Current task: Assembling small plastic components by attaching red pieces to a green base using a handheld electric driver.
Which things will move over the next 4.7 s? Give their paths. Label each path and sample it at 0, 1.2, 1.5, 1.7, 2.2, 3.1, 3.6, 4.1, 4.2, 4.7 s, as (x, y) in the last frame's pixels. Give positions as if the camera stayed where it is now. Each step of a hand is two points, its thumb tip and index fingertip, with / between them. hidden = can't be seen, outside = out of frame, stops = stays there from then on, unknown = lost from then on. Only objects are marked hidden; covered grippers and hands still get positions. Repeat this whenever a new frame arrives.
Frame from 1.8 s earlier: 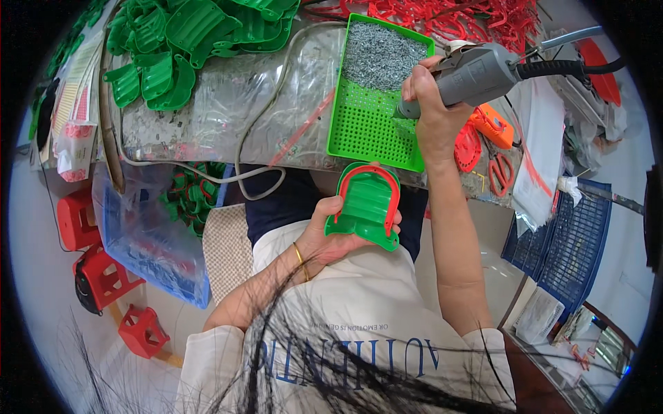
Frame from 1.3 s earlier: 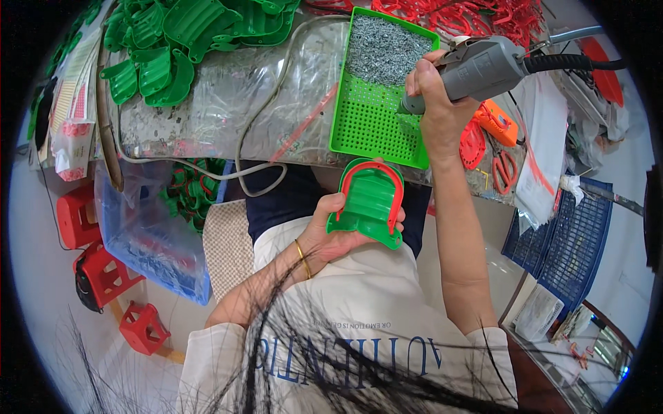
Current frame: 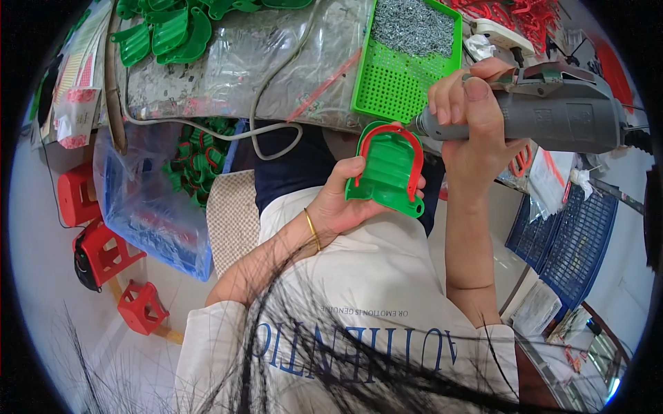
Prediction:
gray electric screwdriver: (534, 116) (510, 53) (500, 50) (500, 50) (554, 106) (527, 181) (536, 199) (515, 60) (508, 58) (504, 56)
right hand: (466, 76)/(469, 67) (464, 33)/(469, 30) (455, 31)/(460, 31) (457, 31)/(461, 32) (513, 73)/(509, 58) (466, 161)/(466, 141) (491, 178)/(495, 149) (470, 37)/(477, 32) (464, 38)/(472, 33) (457, 37)/(465, 33)

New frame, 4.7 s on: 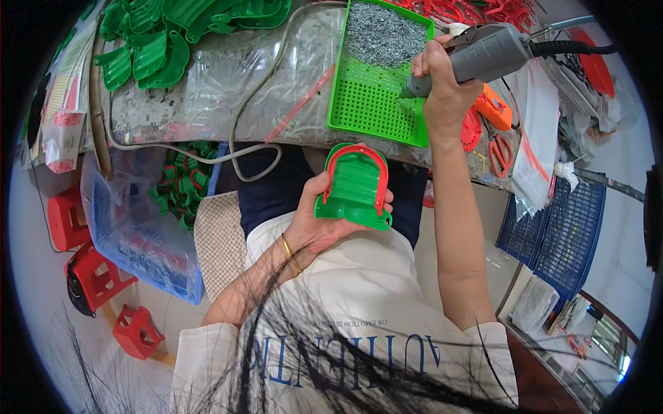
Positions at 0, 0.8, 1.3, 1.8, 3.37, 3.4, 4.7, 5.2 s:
gray electric screwdriver: (477, 59) (474, 144) (457, 149) (446, 158) outside stops
green base with red arch: (355, 186) (359, 188) (360, 194) (360, 200) hidden hidden hidden hidden
green plastic base: (149, 57) (149, 57) (149, 57) hidden (142, 51) (143, 48) (343, 129) (355, 151)
right hand: (428, 45)/(436, 40) (383, 130)/(384, 102) (364, 142)/(367, 115) (355, 155)/(357, 133) (533, 66)/(532, 44) (536, 72)/(535, 51) (447, 140)/(435, 94) (452, 18)/(466, 23)

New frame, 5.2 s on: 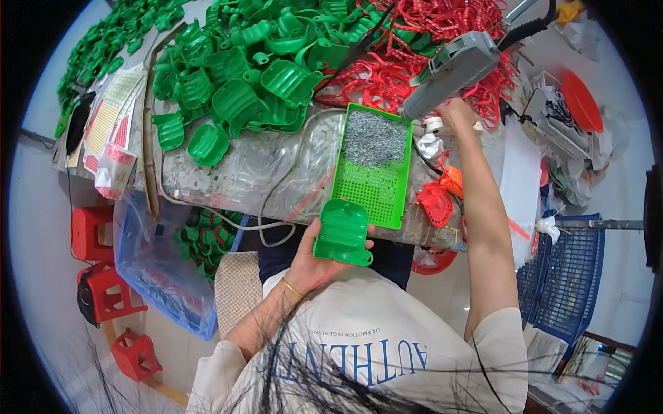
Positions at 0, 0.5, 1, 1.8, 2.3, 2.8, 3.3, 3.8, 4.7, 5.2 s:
gray electric screwdriver: (454, 72) (454, 72) (454, 72) (454, 72) (454, 72) (454, 72) (454, 72) (454, 72) (482, 173) (434, 177)
green plastic base: (343, 233) (342, 231) (360, 236) (350, 228) (344, 231) (340, 238) (334, 240) (332, 252) (348, 257) (354, 256)
red plastic arch: hidden hidden (370, 203) (366, 197) (368, 194) (364, 200) (361, 203) (350, 216) (362, 229) (360, 227)
left hand: (316, 216)/(349, 204) (328, 221)/(366, 219) (345, 216)/(374, 212) (340, 232)/(353, 198) (345, 236)/(350, 194) (359, 246)/(350, 196) (348, 238)/(354, 204) (320, 234)/(363, 223) (338, 246)/(377, 249) (335, 243)/(374, 244)
right hand: (436, 105)/(449, 107) (470, 96)/(473, 98) (382, 204)/(379, 191) (386, 214)/(388, 210) (381, 212)/(383, 210) (381, 216)/(384, 214) (381, 221)/(385, 217) (410, 201)/(416, 193) (440, 163)/(441, 150) (397, 169)/(404, 163)

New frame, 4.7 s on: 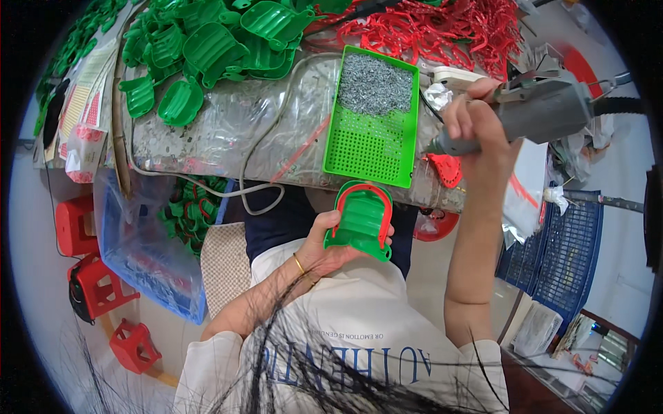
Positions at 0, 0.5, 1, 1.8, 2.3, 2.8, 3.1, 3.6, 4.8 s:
gray electric screwdriver: (523, 116) (455, 123) (450, 126) (461, 150) (454, 173) (471, 119) (454, 113) (449, 116) (454, 226)
red plastic arch: (366, 187) (363, 186) (360, 184) (357, 183) (357, 187) (359, 186) (356, 184) stops
left hand: (337, 208)/(384, 211) (334, 205)/(379, 205) (330, 203)/(376, 202) (331, 202)/(376, 202) (332, 208)/(377, 209) (331, 204)/(375, 206) (329, 201)/(372, 203) (325, 199)/(371, 202) (322, 202)/(366, 201)
right hand: (472, 100)/(470, 87) (408, 113)/(416, 107) (407, 113)/(416, 105) (404, 134)/(405, 120) (398, 155)/(401, 147) (426, 106)/(432, 98) (413, 103)/(417, 100) (411, 102)/(417, 97) (419, 211)/(414, 193)

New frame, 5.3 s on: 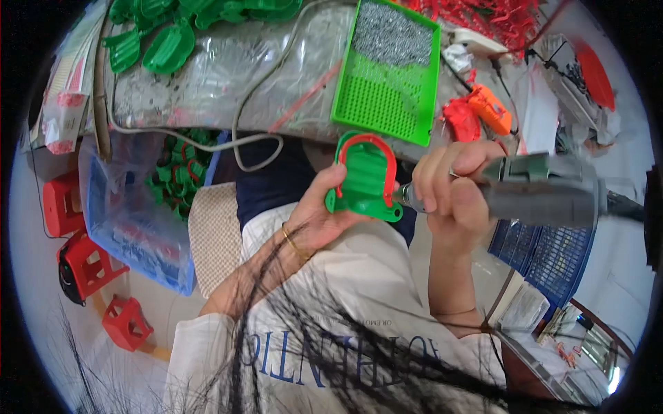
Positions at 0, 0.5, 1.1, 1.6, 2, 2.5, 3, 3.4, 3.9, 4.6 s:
gray electric screwdriver: (513, 194) (501, 79) (488, 84) (508, 105) (466, 129) (451, 135) (508, 116) (543, 77) (556, 80) (487, 85)
green plastic base: (365, 178) (363, 178) (362, 174) (361, 171) (359, 179) (358, 183) (351, 173) (342, 128) (360, 110) (370, 176)
red plastic arch: (368, 138) (369, 142) (367, 137) (365, 132) (355, 135) (352, 137) (355, 132) (343, 82) (361, 68) (377, 137)
right hand: (471, 184)/(469, 157) (454, 59)/(460, 53) (445, 63)/(452, 58) (454, 78)/(449, 58) (379, 118)/(380, 103) (371, 121)/(370, 103) (446, 82)/(443, 64) (493, 41)/(485, 26) (509, 47)/(499, 32) (440, 67)/(445, 59)

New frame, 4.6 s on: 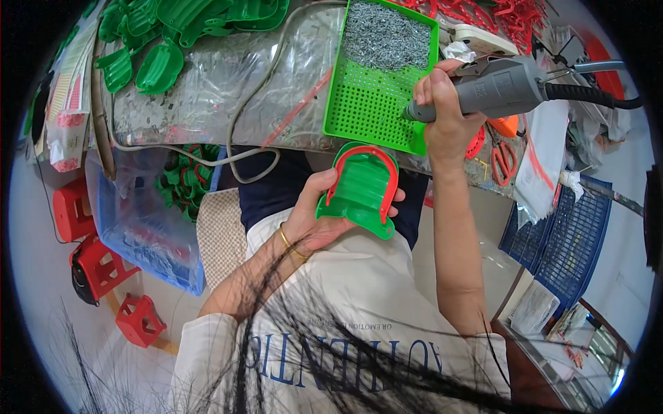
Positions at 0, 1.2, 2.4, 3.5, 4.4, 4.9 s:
gray electric screwdriver: (485, 91) (390, 217) (422, 204) outside hidden hidden
green plastic base: (362, 190) (357, 193) (341, 192) hidden hidden hidden
red plastic arch: (369, 150) (351, 146) (348, 148) hidden hidden hidden
green plastic base: (193, 12) (193, 12) (193, 12) (193, 12) (341, 179) (341, 177)
left hand: (330, 163)/(388, 169) (333, 159)/(372, 155) (318, 162)/(370, 164) (167, 59)/(149, 42) (339, 153)/(357, 149) (313, 138)/(370, 139)
right hand: (433, 73)/(438, 64) (358, 146)/(359, 128) (515, 102)/(464, 47) (549, 51)/(552, 26) (441, 153)/(448, 117) (482, 25)/(483, 21)

